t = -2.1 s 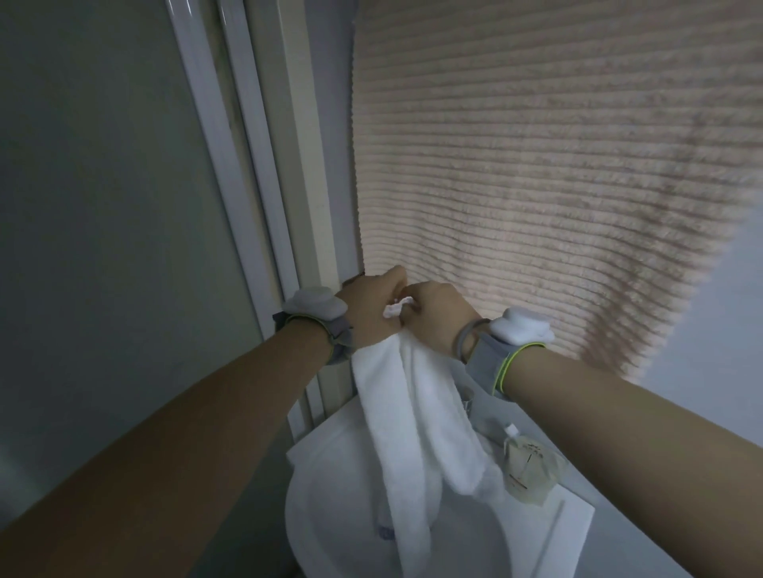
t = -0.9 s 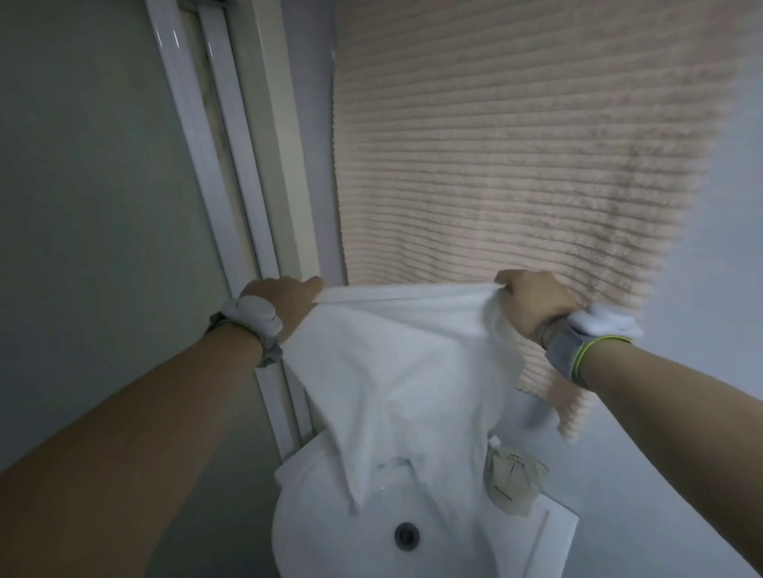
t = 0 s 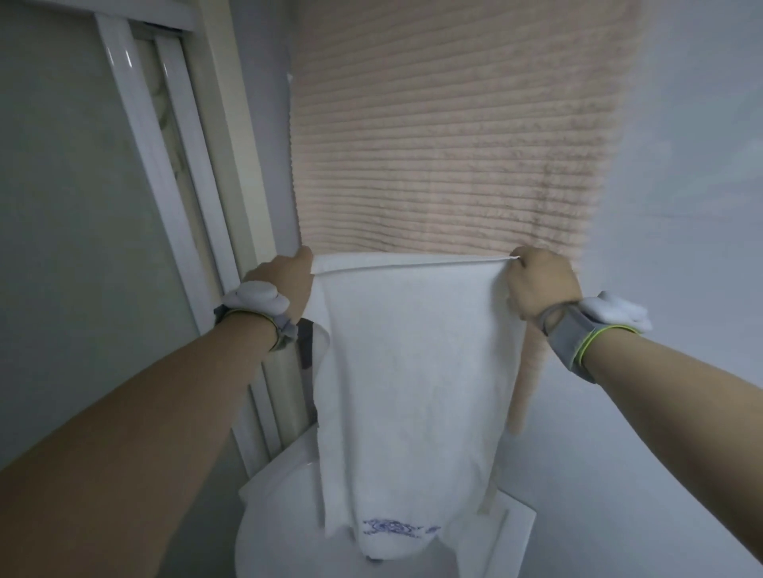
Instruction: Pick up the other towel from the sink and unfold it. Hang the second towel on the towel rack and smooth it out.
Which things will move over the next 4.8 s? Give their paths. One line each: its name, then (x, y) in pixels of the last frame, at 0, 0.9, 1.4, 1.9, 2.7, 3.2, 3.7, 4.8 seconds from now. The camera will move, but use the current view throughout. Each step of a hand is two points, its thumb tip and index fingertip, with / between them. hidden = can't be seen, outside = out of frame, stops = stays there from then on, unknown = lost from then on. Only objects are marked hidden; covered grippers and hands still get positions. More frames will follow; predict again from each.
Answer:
white towel with blue embroidery: (411, 393) (413, 456) outside hidden hidden hidden hidden hidden
left hand: (304, 274)/(297, 264) (474, 230)/(473, 265) outside unknown
right hand: (511, 261)/(504, 277) (513, 262)/(488, 275) outside unknown

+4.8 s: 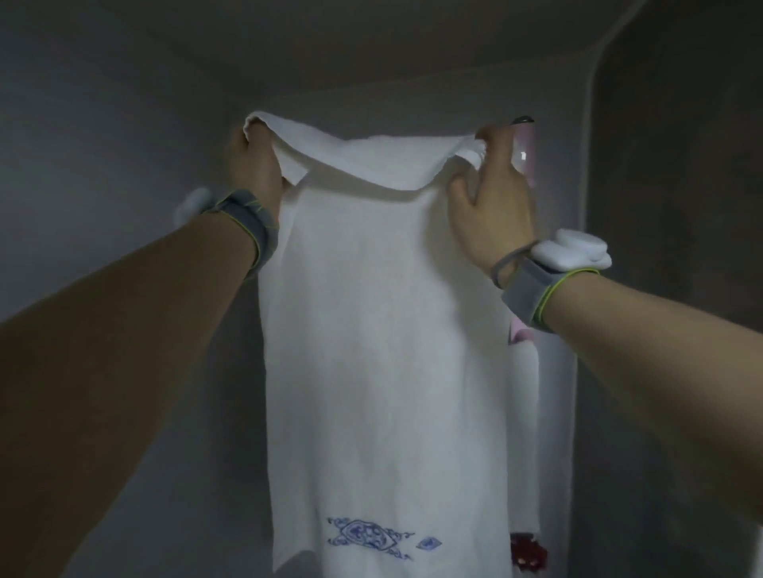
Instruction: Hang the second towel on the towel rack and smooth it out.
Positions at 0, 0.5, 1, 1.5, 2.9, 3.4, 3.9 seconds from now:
left hand: (250, 119)/(264, 124) (340, 167)/(326, 192) (339, 178)/(330, 181) (379, 174)/(353, 209) unknown
right hand: (465, 169)/(477, 140) (446, 158)/(465, 142) (442, 153)/(469, 167) (507, 138)/(512, 130) unknown

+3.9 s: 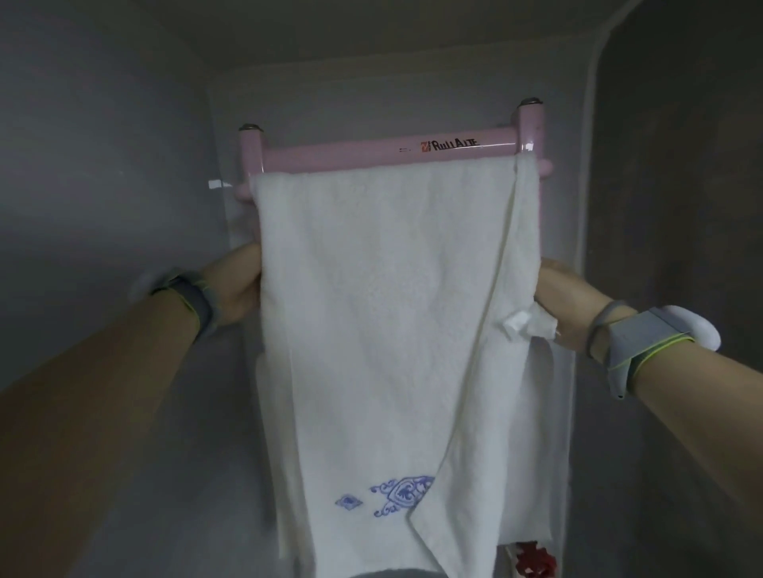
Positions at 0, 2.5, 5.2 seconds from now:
white towel with blue embroidery: (397, 346) (397, 307) (406, 307)
left hand: (299, 248)/(316, 250) (256, 159)/(237, 119) unknown
right hand: (505, 281)/(509, 283) (528, 138)/(531, 131) (526, 124)/(529, 137)

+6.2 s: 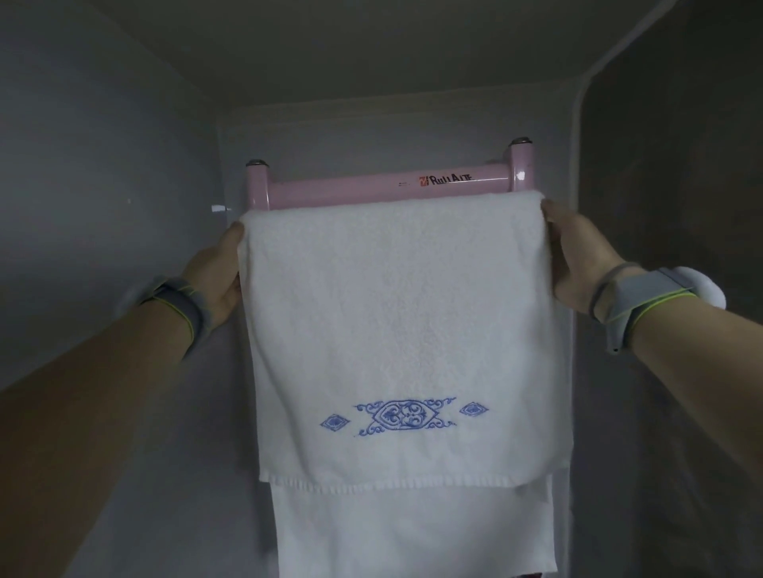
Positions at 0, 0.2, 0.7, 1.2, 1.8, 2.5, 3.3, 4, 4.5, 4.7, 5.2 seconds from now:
white towel with blue embroidery: (403, 334) (401, 336) (405, 334) (405, 331) (404, 330) (403, 331) (400, 320) (402, 323) (403, 321) (403, 320) (400, 316)
left hand: (246, 218)/(259, 239) (242, 227)/(249, 243) (248, 236)/(255, 248) (251, 263)/(256, 276) (255, 336)/(265, 359) (261, 422)/(242, 460) (256, 440)/(252, 472) (262, 447)/(258, 468) (265, 448)/(258, 477) (267, 455)/(246, 480) (266, 457)/(270, 438)
right hand: (536, 202)/(508, 217) (533, 215)/(523, 227) (537, 213)/(530, 218) (535, 248)/(526, 268) (539, 320)/(529, 339) (551, 398)/(559, 437) (545, 423)/(563, 451) (548, 432)/(575, 458) (543, 441)/(567, 448) (546, 440)/(562, 437) (541, 437)/(543, 428)

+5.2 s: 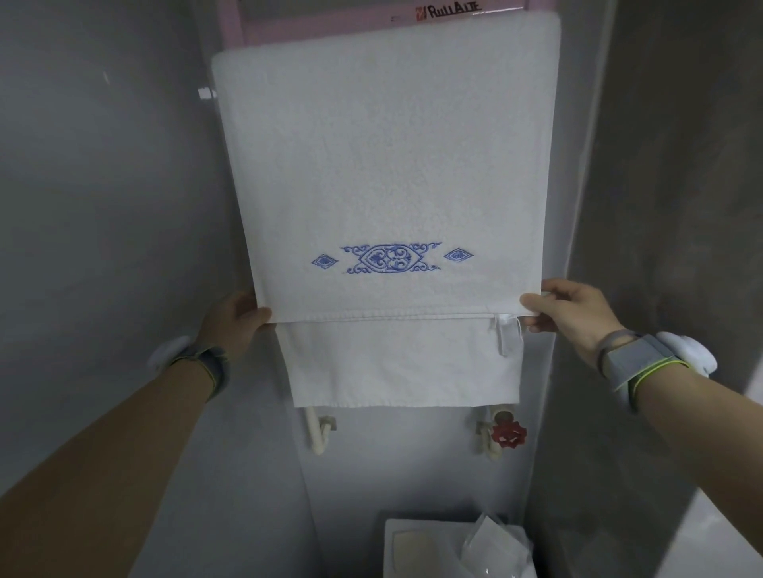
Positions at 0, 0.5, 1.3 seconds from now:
right hand: (523, 302)/(527, 294) (522, 301)/(540, 306) (524, 302)/(534, 307)

